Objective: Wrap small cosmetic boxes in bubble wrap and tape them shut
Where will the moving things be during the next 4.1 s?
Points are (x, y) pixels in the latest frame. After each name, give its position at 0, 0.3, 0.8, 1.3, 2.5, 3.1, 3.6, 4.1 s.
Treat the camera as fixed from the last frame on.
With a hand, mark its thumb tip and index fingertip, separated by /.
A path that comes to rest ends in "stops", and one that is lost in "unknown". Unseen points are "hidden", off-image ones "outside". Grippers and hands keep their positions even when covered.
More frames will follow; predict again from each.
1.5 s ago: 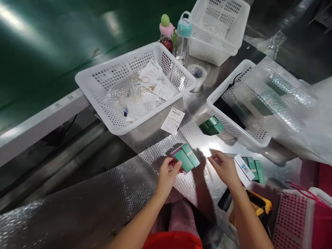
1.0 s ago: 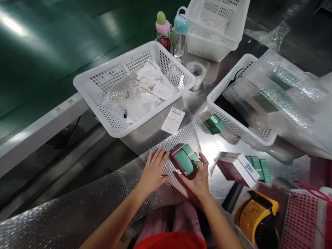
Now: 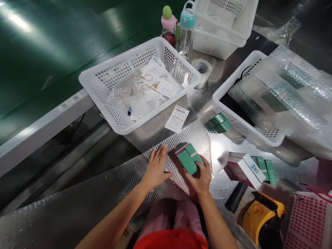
bunch of green and pink cosmetic boxes: (188, 160) (183, 161) (182, 161) (184, 160) (182, 163) hidden hidden (204, 153)
long bubble wrap sheet: (124, 188) (124, 188) (124, 188) (124, 188) (101, 193) hidden hidden (180, 169)
left hand: (171, 171)/(166, 145) (171, 170)/(167, 144) (171, 167)/(170, 150) (179, 161)/(171, 154) (171, 161)/(174, 166) unknown
right hand: (186, 167)/(194, 162) (181, 168)/(188, 163) (180, 171)/(191, 163) (200, 160)/(207, 153) (182, 180)/(176, 171) unknown

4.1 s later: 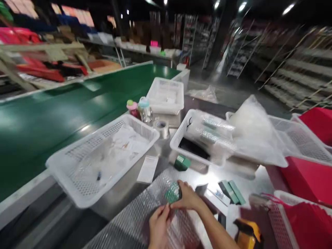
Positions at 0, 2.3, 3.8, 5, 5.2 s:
bunch of green and pink cosmetic boxes: (173, 194) (143, 230) (173, 196) (176, 199) (176, 199)
long bubble wrap sheet: (137, 221) outside outside outside outside
black utility knife: (222, 221) (222, 221) (222, 221) (186, 242) (159, 208)
left hand: (171, 204)/(169, 208) (134, 222)/(131, 236) unknown
right hand: (174, 211)/(178, 182) (142, 243)/(142, 215) (170, 205)/(172, 187) outside/(184, 240) (160, 222)/(161, 209)

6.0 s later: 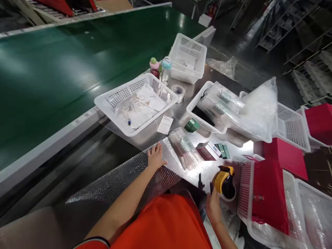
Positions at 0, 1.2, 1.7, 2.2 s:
bunch of green and pink cosmetic boxes: (184, 147) (184, 149) (180, 156) (180, 159)
cut piece of bubble wrap: (185, 149) (183, 151) (175, 155) (176, 158)
yellow and black tape dispenser: (224, 182) (224, 182) (224, 183) (222, 197)
left hand: (165, 161)/(162, 145) (182, 145)/(180, 148) (180, 161)/(180, 155) (178, 162)/(182, 157)
right hand: (209, 194)/(211, 187) (187, 158)/(184, 150) (218, 182)/(219, 178) (225, 203)/(222, 202)

